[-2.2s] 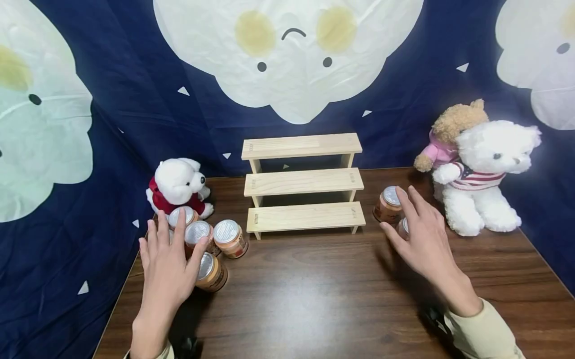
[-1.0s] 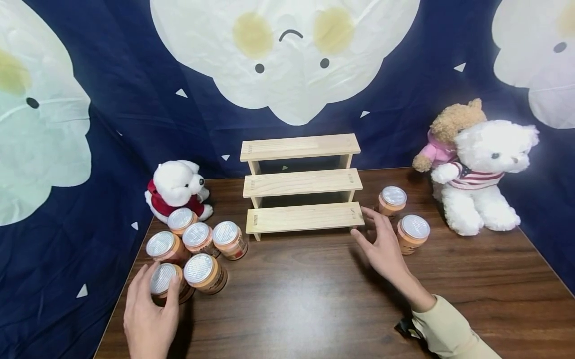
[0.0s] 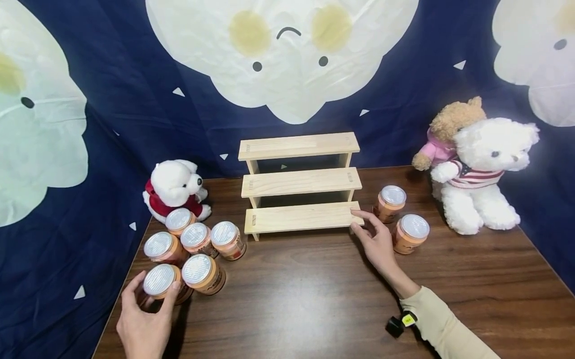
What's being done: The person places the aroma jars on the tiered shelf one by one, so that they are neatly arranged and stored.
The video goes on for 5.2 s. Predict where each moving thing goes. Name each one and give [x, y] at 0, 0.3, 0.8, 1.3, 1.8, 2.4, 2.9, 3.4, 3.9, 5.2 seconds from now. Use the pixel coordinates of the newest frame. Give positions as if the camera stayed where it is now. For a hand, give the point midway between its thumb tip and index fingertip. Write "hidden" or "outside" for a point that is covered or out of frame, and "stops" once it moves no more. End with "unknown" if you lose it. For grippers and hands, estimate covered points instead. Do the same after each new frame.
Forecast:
orange aroma jar with silver lid: [166, 283] [165, 283] [165, 285] [151, 287] [154, 280] [193, 257] [227, 237] [258, 231] [286, 218] [330, 169]
left hand: [149, 279] [152, 279] [149, 281] [133, 281] [136, 272] [176, 248] [215, 228] [249, 223] [281, 208] [326, 155]

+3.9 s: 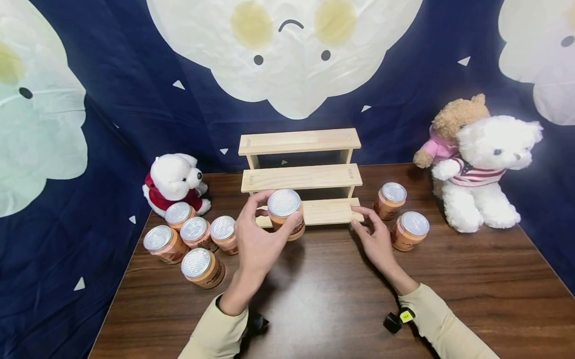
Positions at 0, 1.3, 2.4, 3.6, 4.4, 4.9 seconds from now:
orange aroma jar with silver lid: [286, 213] [330, 165] [331, 133] [338, 119] stops
left hand: [281, 204] [327, 151] [329, 119] [332, 108] [328, 113] [317, 129]

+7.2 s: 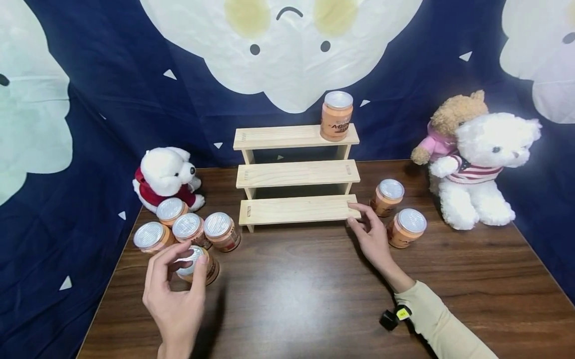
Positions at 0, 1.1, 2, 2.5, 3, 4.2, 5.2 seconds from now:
orange aroma jar with silver lid: [196, 266] [196, 266] [196, 266] [197, 267] [192, 274] [206, 239] [257, 184]
left hand: [185, 251] [182, 267] [184, 265] [184, 265] [177, 272] [193, 231] [249, 174]

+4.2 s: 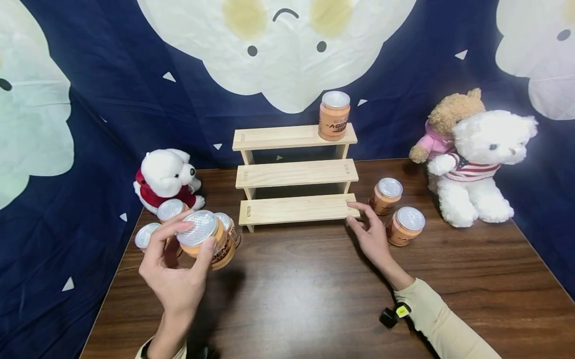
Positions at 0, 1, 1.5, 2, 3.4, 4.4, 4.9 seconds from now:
orange aroma jar with silver lid: [206, 238] [255, 184] [276, 163] [288, 149] [294, 123] [296, 119] [298, 116]
left hand: [193, 230] [247, 174] [269, 149] [284, 136] [292, 109] stops

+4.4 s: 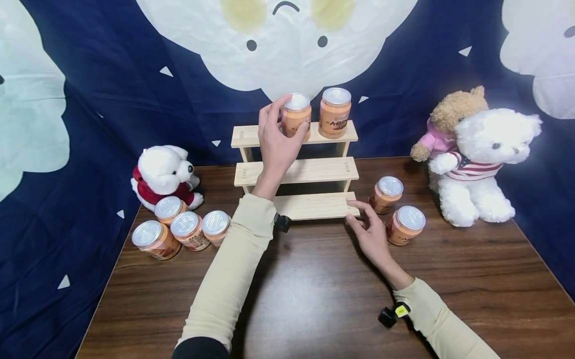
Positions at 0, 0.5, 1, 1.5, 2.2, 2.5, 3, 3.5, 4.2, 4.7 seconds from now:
left hand: [292, 108] [295, 105] [292, 103] [287, 106] [282, 138] [276, 159] [263, 179] [255, 192] [222, 211] [183, 221]

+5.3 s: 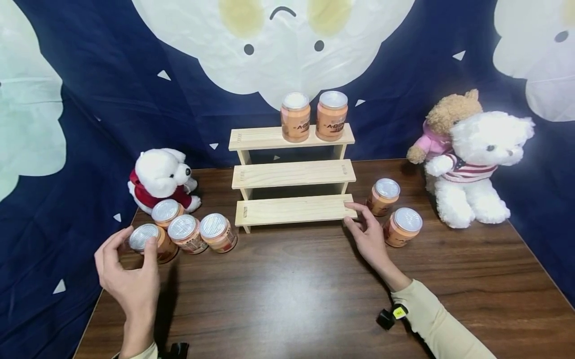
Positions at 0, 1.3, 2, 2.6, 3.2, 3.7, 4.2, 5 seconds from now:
orange aroma jar with silver lid: [152, 242] [152, 243] [149, 246] [135, 243] [140, 227] [161, 211] [201, 188] [244, 153]
left hand: [130, 233] [138, 240] [130, 240] [116, 238] [122, 219] [142, 199] [188, 175] [234, 138]

